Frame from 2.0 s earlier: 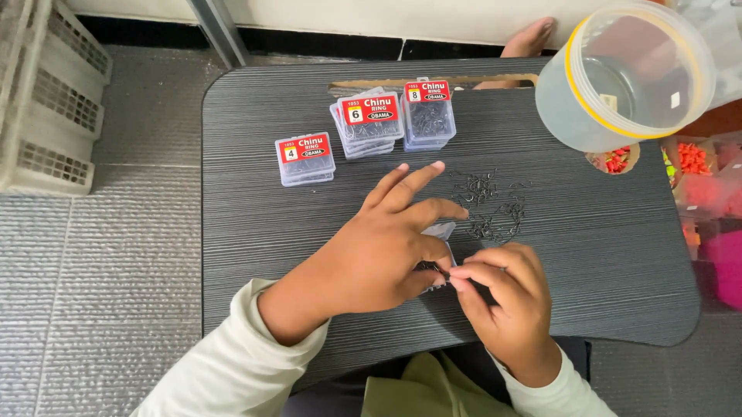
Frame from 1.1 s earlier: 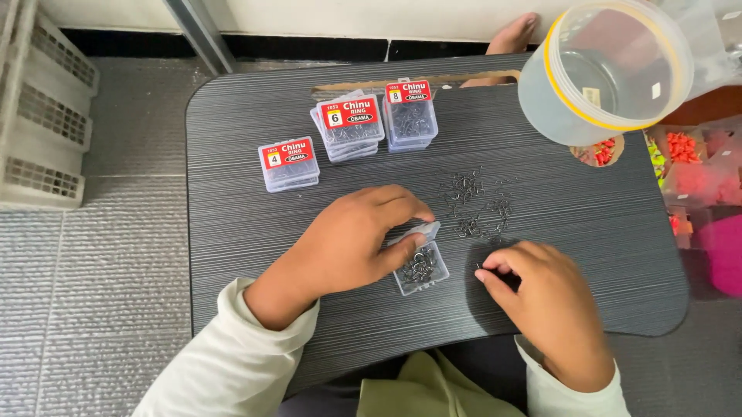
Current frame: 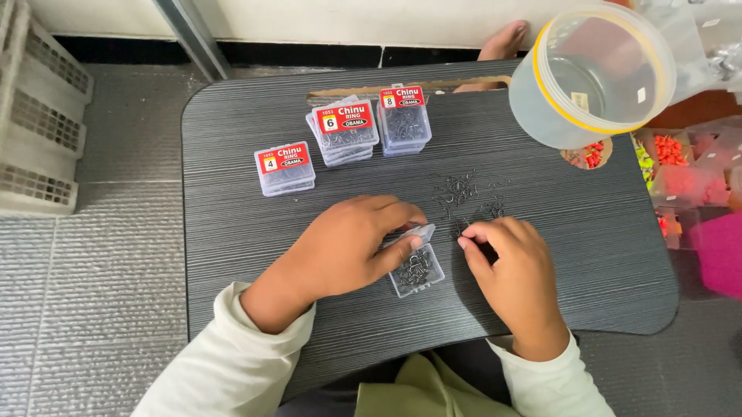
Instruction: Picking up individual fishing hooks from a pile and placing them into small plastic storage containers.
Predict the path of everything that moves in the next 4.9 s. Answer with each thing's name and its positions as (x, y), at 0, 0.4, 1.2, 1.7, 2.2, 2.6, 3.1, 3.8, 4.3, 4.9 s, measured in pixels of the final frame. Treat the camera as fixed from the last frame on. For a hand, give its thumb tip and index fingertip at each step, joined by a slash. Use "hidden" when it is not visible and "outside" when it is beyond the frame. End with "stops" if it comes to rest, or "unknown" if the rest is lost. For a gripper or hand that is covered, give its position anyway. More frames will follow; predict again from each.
left hand: (417, 238)/(423, 218) (418, 239)/(423, 217) (414, 237)/(420, 217) (406, 263)/(415, 222) (389, 263)/(407, 225) (385, 270)/(404, 229) (385, 272)/(403, 230) (386, 273)/(407, 229) (388, 269)/(406, 226) (391, 267)/(409, 222)
right hand: (463, 241)/(466, 234) (471, 236)/(469, 230) (470, 236)/(461, 226) (439, 235)/(450, 227) (472, 233)/(469, 231) (482, 245)/(480, 235) (459, 254)/(459, 247) (461, 252)/(459, 244) (478, 255)/(488, 250) (463, 258)/(463, 248)

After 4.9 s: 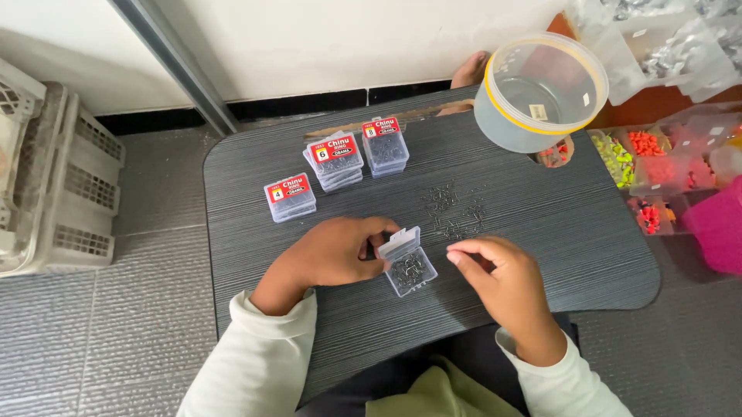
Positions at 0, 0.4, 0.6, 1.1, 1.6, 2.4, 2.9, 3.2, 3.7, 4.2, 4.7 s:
right hand: (449, 254)/(448, 246) (496, 239)/(495, 231) (477, 240)/(480, 233) (471, 248)/(469, 239) (475, 230)/(471, 220) (457, 240)/(458, 234) (468, 235)/(463, 233) (451, 240)/(443, 239) (454, 242)/(454, 236) stops

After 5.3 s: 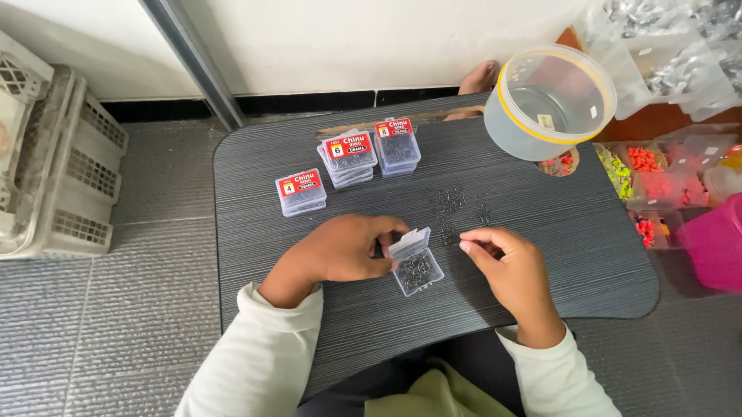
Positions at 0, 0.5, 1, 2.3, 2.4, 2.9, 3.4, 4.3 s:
right hand: (465, 245)/(461, 236) (473, 234)/(466, 227) (471, 245)/(463, 232) (479, 241)/(478, 230) (478, 242)/(476, 232) (485, 244)/(483, 234) (482, 241)/(480, 235) (469, 243)/(470, 239)

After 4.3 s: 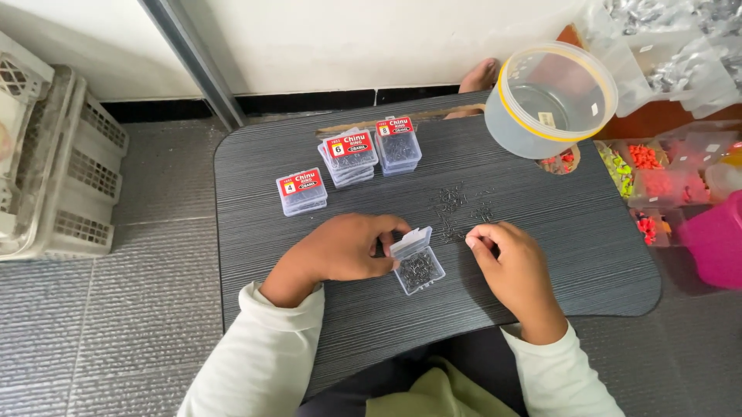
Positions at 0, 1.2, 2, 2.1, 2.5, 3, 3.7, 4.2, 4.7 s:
right hand: (470, 241)/(470, 237) (464, 249)/(463, 241) (458, 240)/(456, 235) (459, 239)/(453, 232) (454, 221)/(446, 221) (445, 237)/(438, 238) (449, 220)/(445, 218) (451, 243)/(443, 240) (467, 247)/(469, 241)

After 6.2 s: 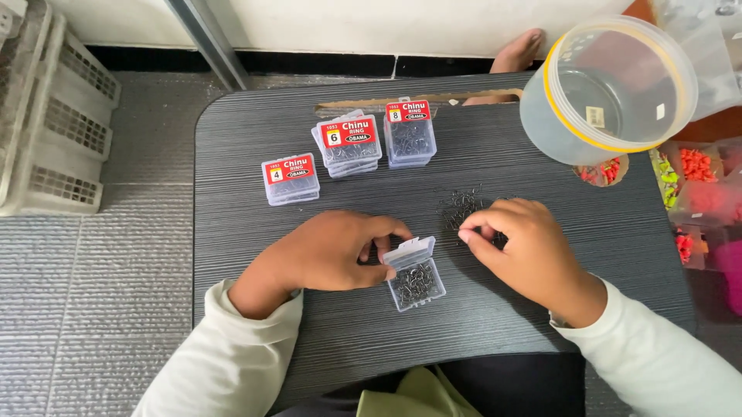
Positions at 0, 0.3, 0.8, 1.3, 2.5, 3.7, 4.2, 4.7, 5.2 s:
small clear plastic hook box with open hinged lid: (414, 279) (414, 279) (413, 278) (413, 279) (400, 292) (397, 268) (409, 277) (398, 273) (398, 273)
left hand: (387, 276)/(407, 231) (390, 274)/(409, 232) (388, 275)/(409, 232) (388, 275)/(409, 232) (415, 327)/(351, 250) (391, 215)/(388, 205) (409, 213)/(428, 221) (391, 211)/(414, 217) (392, 210)/(413, 215)
right hand: (466, 233)/(462, 230) (459, 256)/(448, 249) (471, 249)/(471, 245) (474, 232)/(472, 228) (448, 253)/(451, 256) (426, 238)/(427, 232) (435, 280)/(433, 278) (461, 218)/(454, 209) (456, 211)/(453, 206)

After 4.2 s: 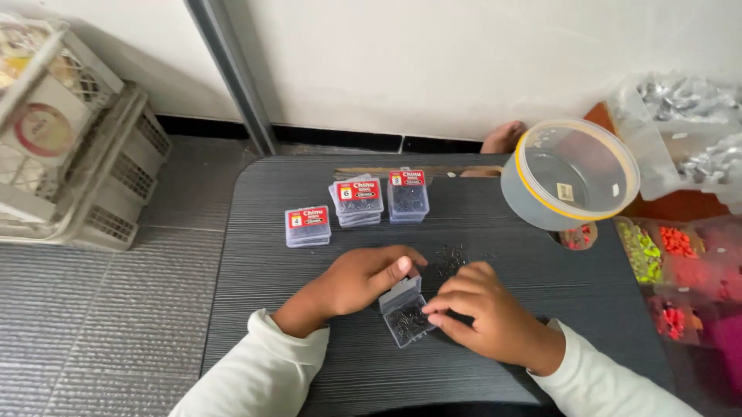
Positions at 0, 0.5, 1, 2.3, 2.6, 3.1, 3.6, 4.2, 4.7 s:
left hand: (408, 252)/(424, 262) (393, 250)/(412, 258) stops
right hand: (430, 316)/(428, 314) (453, 263)/(447, 255) (449, 257)/(447, 252) (459, 249)/(452, 241) (467, 236)/(461, 229) (462, 236)/(461, 232) (463, 248)/(459, 243) (458, 247)/(460, 249) (463, 256)/(463, 249)

